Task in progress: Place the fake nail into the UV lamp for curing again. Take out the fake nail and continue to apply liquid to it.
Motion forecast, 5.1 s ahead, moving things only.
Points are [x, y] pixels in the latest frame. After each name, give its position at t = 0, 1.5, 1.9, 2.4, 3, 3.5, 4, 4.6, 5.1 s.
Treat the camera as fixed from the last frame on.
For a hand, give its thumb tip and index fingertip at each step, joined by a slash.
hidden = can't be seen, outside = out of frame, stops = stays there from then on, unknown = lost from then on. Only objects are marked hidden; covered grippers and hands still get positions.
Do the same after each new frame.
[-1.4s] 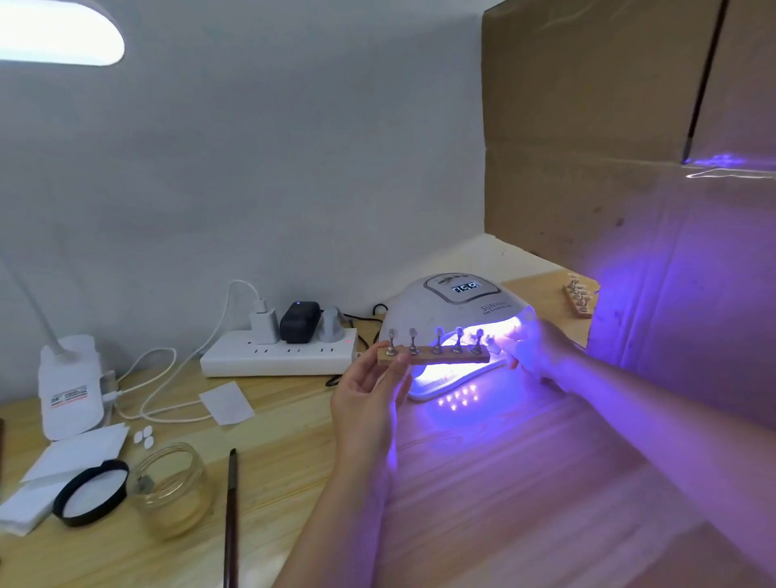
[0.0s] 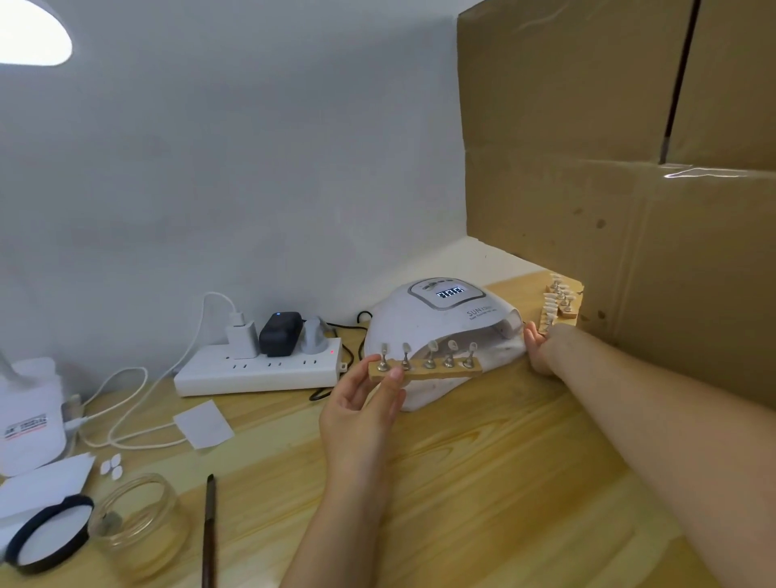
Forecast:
wooden strip holder with five fake nails: [426, 367] [491, 367] [459, 348] [453, 349] stops
dark brown nail brush: [209, 542] [209, 542] [209, 542] [209, 542] [209, 542] [209, 542] [209, 542] outside [227, 472]
left hand: [397, 366]/[377, 349] [405, 361]/[393, 333] [399, 369]/[388, 342] [394, 373]/[387, 344] [399, 384]/[389, 343] [387, 375]/[384, 345] [262, 321]/[279, 293] outside outside
right hand: [566, 332]/[563, 335] [525, 379]/[524, 380] [485, 346]/[491, 358] [504, 328]/[525, 359] [460, 283]/[427, 278] [425, 277]/[434, 239] [318, 400]/[293, 433] [162, 551]/[200, 545] [215, 450]/[159, 458]

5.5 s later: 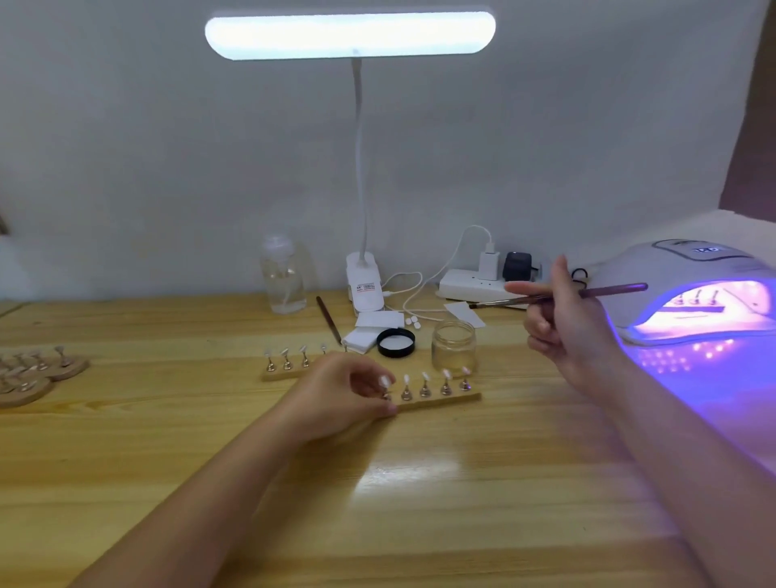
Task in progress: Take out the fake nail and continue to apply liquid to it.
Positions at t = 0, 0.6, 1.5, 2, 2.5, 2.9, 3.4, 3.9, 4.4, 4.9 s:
wooden strip holder with five fake nails: [429, 399] [447, 388] [437, 394] stops
dark brown nail brush: [564, 296] [474, 297] [528, 287] [501, 383] [485, 389] [484, 389] [487, 389] [504, 393] stops
fake nail on small metal stand: [386, 388] [406, 378] stops
fake nail on small metal stand: [406, 388] [427, 378] stops
left hand: [400, 409]/[402, 385] [420, 396]/[414, 380] [412, 385]/[411, 378] [410, 383]/[413, 377] [405, 376]/[413, 369] stops
right hand: [553, 252]/[502, 287] [435, 286]/[469, 309] [510, 238]/[480, 279] [473, 336]/[434, 368] [453, 344]/[421, 367] [454, 344]/[419, 369] [457, 340]/[425, 371] [457, 339]/[431, 376] [454, 338]/[430, 378] [455, 332]/[429, 378]

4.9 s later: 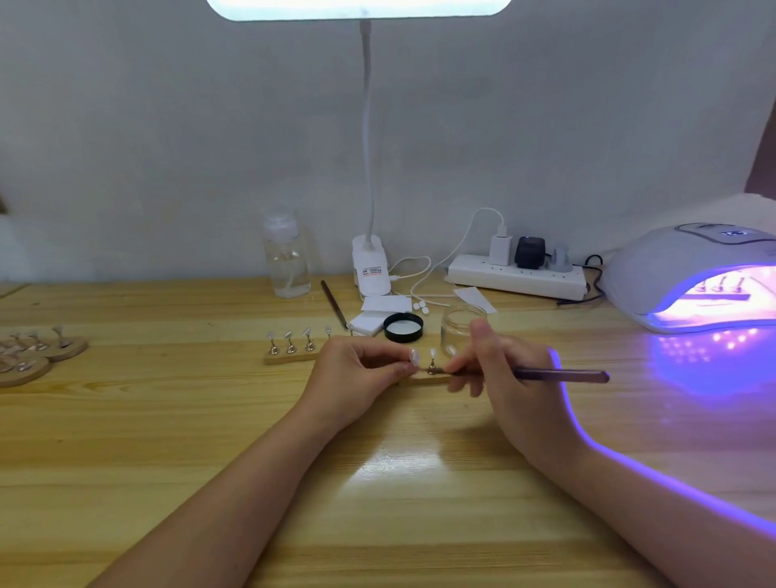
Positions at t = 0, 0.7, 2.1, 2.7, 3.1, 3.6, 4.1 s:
dark brown nail brush: [518, 373] [505, 368] [513, 369] [512, 381] [495, 375] [504, 374] [509, 377]
right hand: [470, 312]/[441, 361] [466, 318]/[437, 352] [471, 320]/[441, 343] [470, 332]/[433, 363] [458, 333]/[428, 359] [460, 328]/[433, 356] [466, 328]/[435, 363]

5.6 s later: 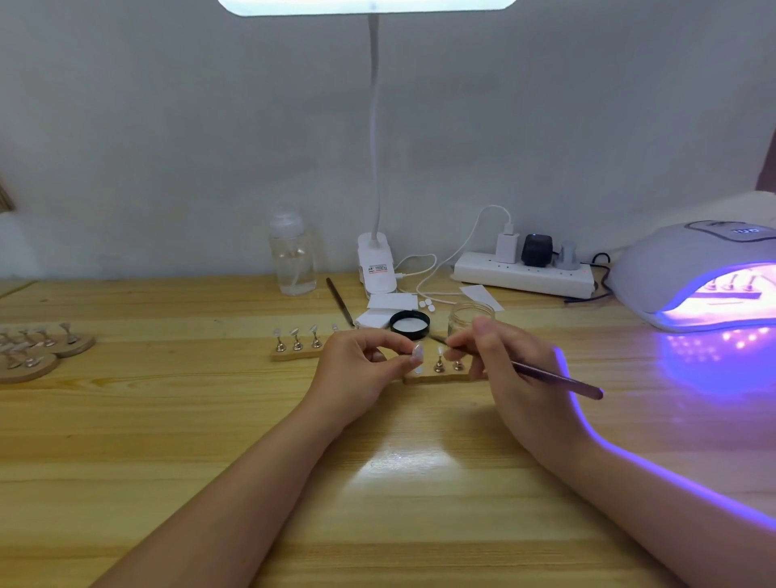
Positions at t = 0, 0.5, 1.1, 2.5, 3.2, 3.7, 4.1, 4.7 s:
dark brown nail brush: [515, 365] [524, 366] [513, 368] [512, 377] [516, 381] [510, 381] [514, 375] [512, 371]
right hand: [474, 313]/[444, 346] [479, 312]/[447, 347] [466, 316]/[441, 349] [467, 331]/[438, 371] [477, 330]/[444, 371] [470, 332]/[443, 375] [476, 324]/[444, 363] [479, 324]/[442, 358]

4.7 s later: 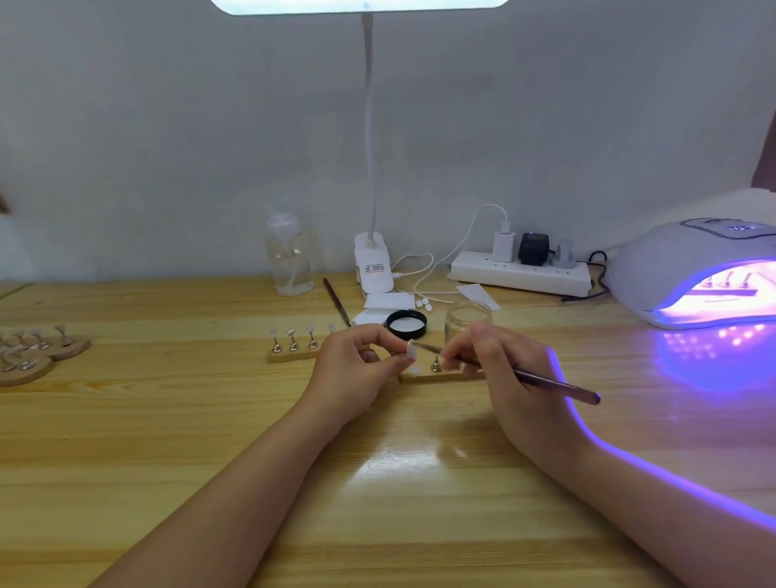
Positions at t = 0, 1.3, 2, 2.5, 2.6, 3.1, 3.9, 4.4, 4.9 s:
dark brown nail brush: [508, 371] [502, 371] [502, 370] [502, 370] [504, 373] [501, 371] [550, 338] [536, 268] [520, 259]
left hand: [417, 350]/[410, 355] [417, 350]/[417, 347] [414, 350]/[414, 345] [412, 345]/[416, 341] [412, 347]/[416, 340] [413, 351]/[416, 343] [432, 362]/[416, 337] [464, 371]/[445, 332] [446, 364]/[439, 357]
right hand: [475, 323]/[438, 358] [468, 327]/[436, 362] [467, 326]/[436, 360] [471, 326]/[436, 355] [471, 325]/[437, 366] [464, 325]/[437, 361] [519, 287]/[487, 318] [479, 251]/[515, 282] [473, 243]/[503, 278]

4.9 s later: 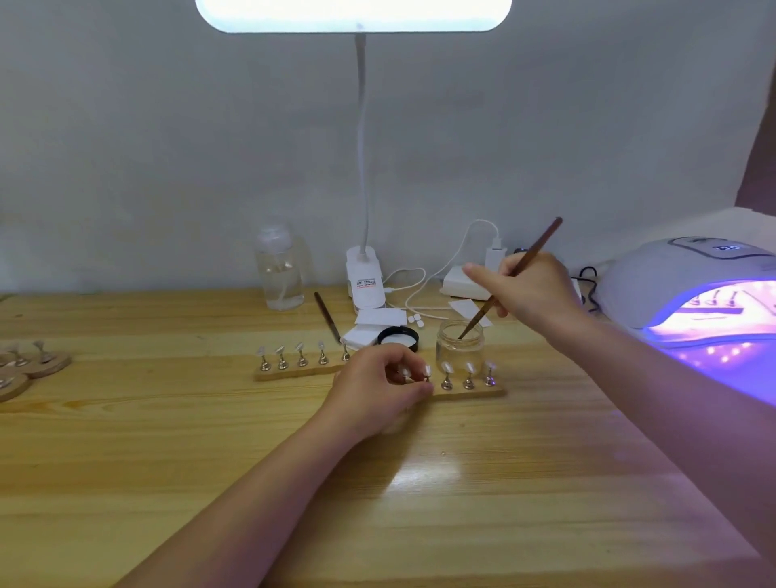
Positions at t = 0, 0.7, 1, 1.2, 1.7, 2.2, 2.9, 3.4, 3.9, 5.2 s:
dark brown nail brush: [512, 278] [567, 295] [545, 384] [557, 399] [556, 402] [551, 400] [546, 391] [559, 397] [541, 403] [555, 397]
fake nail on small metal stand: [427, 376] [431, 379] [434, 377] [435, 369] [436, 367] [435, 366] [435, 364] [432, 360] stops
left hand: [437, 383]/[430, 376] [440, 380]/[435, 380] [439, 375]/[438, 375] [431, 369]/[441, 368] [430, 367]/[438, 357] [433, 365]/[439, 354] [433, 367]/[441, 354] [427, 361]/[436, 355] [431, 359]/[429, 361] [431, 359]/[433, 355]
right hand: [465, 261]/[495, 296] [527, 240]/[529, 297] [499, 330]/[471, 356] [506, 340]/[476, 380] [506, 338]/[469, 382] [505, 340]/[466, 386] [506, 333]/[465, 368] [513, 337]/[472, 384] [494, 344]/[453, 386] [511, 335]/[468, 378]

